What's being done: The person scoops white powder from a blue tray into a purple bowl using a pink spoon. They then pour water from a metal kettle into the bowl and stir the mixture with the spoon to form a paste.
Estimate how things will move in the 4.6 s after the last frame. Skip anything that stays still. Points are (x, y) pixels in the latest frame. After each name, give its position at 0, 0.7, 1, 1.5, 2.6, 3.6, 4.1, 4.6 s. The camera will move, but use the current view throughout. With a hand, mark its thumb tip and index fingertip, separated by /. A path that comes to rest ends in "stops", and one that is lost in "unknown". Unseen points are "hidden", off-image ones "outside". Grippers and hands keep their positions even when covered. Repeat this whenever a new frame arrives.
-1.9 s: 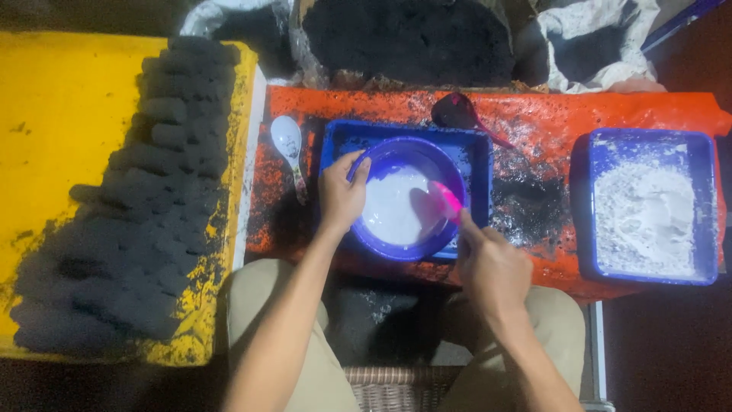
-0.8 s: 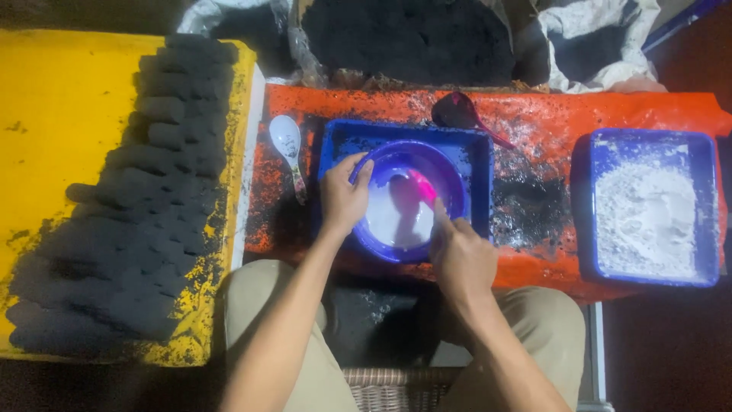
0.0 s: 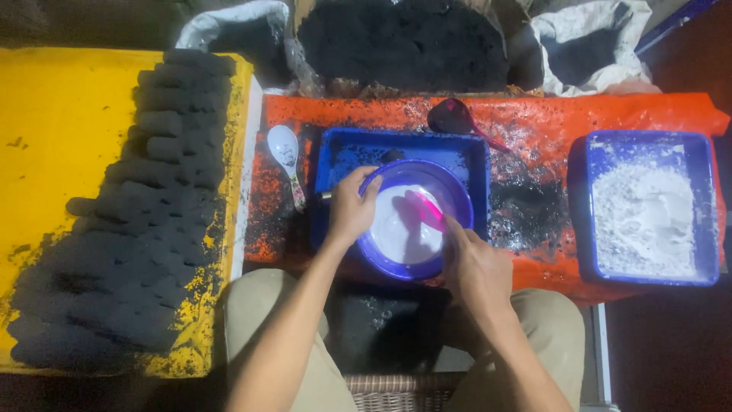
pink spoon: (430, 209) (437, 210) (393, 231) (438, 206) (392, 240) (451, 228) (403, 246) (421, 212)
left hand: (377, 176)/(380, 169) (387, 188)/(388, 175) (383, 188)/(386, 175) (384, 185)/(389, 174) (373, 176)/(378, 169) (386, 187)/(398, 170) stops
right hand: (449, 243)/(442, 219) (454, 244)/(450, 215) (421, 261)/(410, 247) (455, 243)/(446, 214) (419, 279)/(406, 241) (465, 270)/(455, 233) (436, 274)/(415, 246) (445, 245)/(434, 224)

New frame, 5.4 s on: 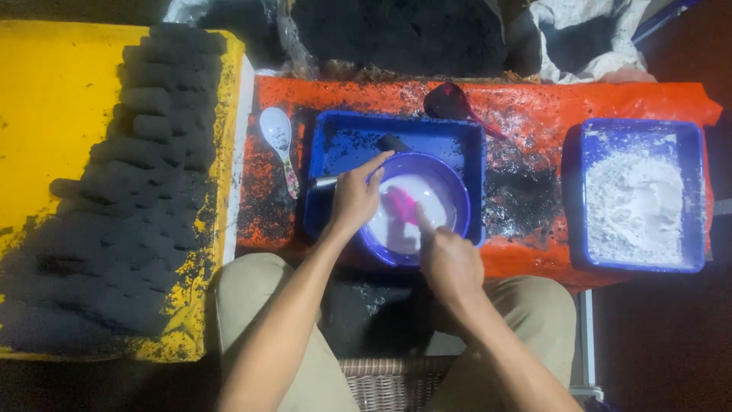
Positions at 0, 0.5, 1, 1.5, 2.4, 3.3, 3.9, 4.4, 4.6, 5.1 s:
pink spoon: (405, 205) (442, 194) (419, 234) (400, 201) (406, 235) (448, 211) (425, 233) (393, 219) (419, 236) (394, 215)
right hand: (431, 244)/(420, 225) (459, 244)/(453, 204) (450, 273)/(432, 241) (426, 240)/(424, 228) (432, 273)/(418, 240) (464, 254)/(453, 220) (455, 266)/(435, 230) (426, 254)/(408, 228) (446, 280)/(429, 242) (421, 252)/(412, 231)

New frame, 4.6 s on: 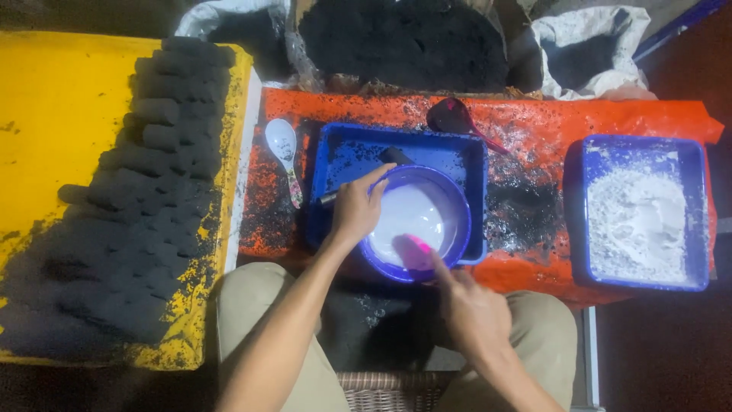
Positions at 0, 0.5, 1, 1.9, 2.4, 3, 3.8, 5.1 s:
pink spoon: (421, 247) (397, 226) (431, 203) (397, 224) (438, 206) (441, 226) (443, 207) (438, 241)
right hand: (447, 292)/(431, 254) (422, 263)/(414, 242) (449, 246)/(439, 228) (423, 262)/(414, 245) (457, 245)/(446, 213) (458, 264)/(449, 233) (461, 247)/(450, 215) (458, 281)/(448, 246)

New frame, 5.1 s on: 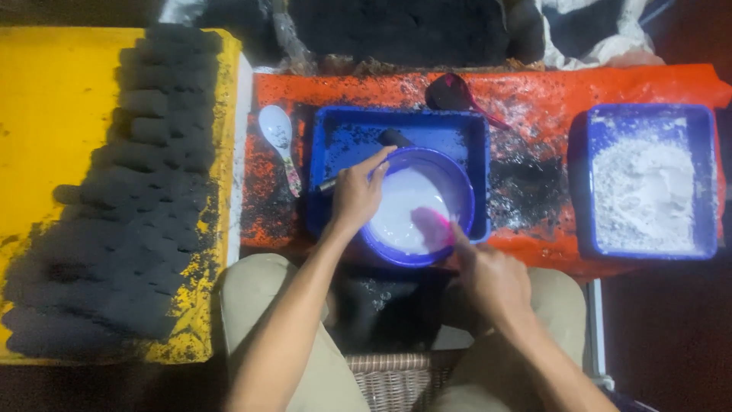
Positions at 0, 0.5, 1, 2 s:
pink spoon: (441, 224) (397, 216) (433, 189) (443, 220)
right hand: (463, 264)/(452, 229) (425, 245)/(415, 235) (451, 221)/(444, 201) (464, 220)/(480, 246)

